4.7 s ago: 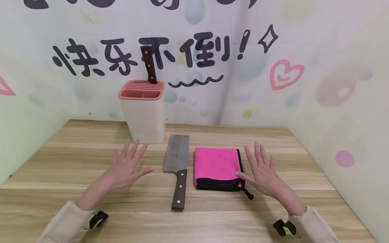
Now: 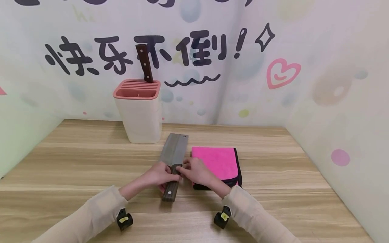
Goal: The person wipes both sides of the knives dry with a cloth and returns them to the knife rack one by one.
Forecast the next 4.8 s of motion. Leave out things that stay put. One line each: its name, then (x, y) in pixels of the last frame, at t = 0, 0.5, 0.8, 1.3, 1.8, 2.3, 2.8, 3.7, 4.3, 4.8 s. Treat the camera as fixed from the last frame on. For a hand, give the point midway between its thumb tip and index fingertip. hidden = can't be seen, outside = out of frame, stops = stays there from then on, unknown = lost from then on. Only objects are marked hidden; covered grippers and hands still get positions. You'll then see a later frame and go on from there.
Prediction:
steel cleaver with dark wooden handle: (174, 159) (174, 157) (174, 156) (176, 152) (181, 149) (182, 149) (182, 148) (182, 144) (184, 145) (183, 147)
left hand: (175, 180) (179, 179) (179, 179) (183, 172) (185, 173) (186, 173) (190, 173) (190, 169) (191, 169) (187, 171)
right hand: (178, 168) (176, 166) (176, 168) (182, 162) (183, 160) (184, 161) (183, 161) (184, 156) (187, 155) (189, 155)

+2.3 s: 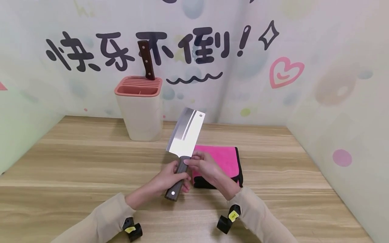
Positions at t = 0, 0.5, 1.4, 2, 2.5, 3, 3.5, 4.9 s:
steel cleaver with dark wooden handle: (183, 147) (183, 146) (184, 143) (185, 143) (184, 146) (178, 143) (177, 144) (175, 143)
left hand: (187, 172) (191, 172) (191, 167) (192, 168) (188, 170) (182, 167) (181, 168) (179, 167)
right hand: (185, 160) (184, 160) (185, 155) (188, 153) (190, 153) (198, 162) (206, 179) (213, 167)

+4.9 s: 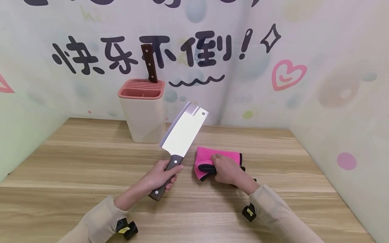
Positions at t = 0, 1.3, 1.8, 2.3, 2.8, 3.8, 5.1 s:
pink cloth with black trim: (216, 162) (217, 142) (204, 155) (205, 159) (204, 157) (220, 142) (222, 140)
left hand: (181, 169) (181, 172) (183, 175) (182, 179) (182, 179) (180, 180) (178, 181)
right hand: (215, 169) (216, 143) (195, 155) (193, 161) (193, 160) (210, 147) (208, 143)

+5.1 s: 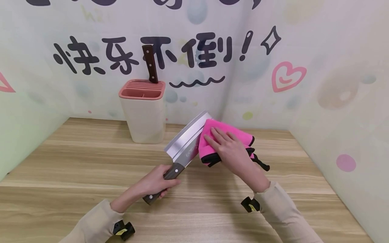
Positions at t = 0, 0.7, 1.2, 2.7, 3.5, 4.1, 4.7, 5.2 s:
pink cloth with black trim: (222, 141) (208, 152) (204, 154) (227, 138) (226, 138) (217, 143) (206, 152) (205, 152)
right hand: (209, 144) (196, 155) (194, 160) (216, 142) (214, 141) (205, 146) (196, 157) (195, 158)

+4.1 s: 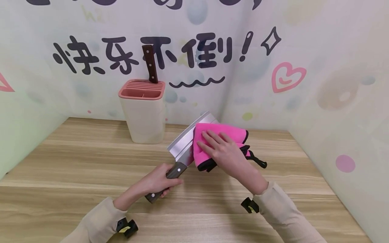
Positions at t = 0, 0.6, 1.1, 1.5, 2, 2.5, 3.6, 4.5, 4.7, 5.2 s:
steel cleaver with dark wooden handle: (184, 151) (178, 150) (177, 150) (184, 151) (185, 150) (185, 151) (185, 151) (176, 150) (175, 150) (181, 151)
pink cloth with black trim: (216, 144) (206, 153) (204, 152) (212, 146) (224, 138) (229, 136) (220, 141) (203, 152) (203, 152) (208, 149)
right hand: (205, 147) (195, 157) (195, 158) (202, 149) (212, 141) (216, 140) (208, 142) (194, 158) (194, 159) (198, 153)

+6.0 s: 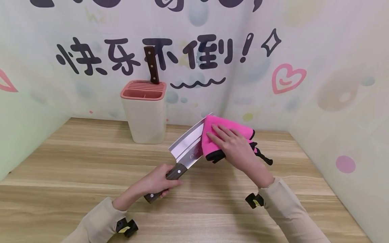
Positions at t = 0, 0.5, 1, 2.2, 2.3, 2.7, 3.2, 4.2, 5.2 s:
steel cleaver with dark wooden handle: (187, 152) (186, 153) (186, 153) (186, 152) (185, 152) (180, 152) (177, 152) (182, 152) (188, 154)
pink cloth with black trim: (224, 138) (231, 136) (232, 136) (215, 145) (214, 147) (208, 153) (204, 156) (208, 150) (226, 137)
right hand: (213, 140) (219, 137) (222, 136) (204, 148) (203, 150) (196, 156) (193, 160) (198, 154) (214, 140)

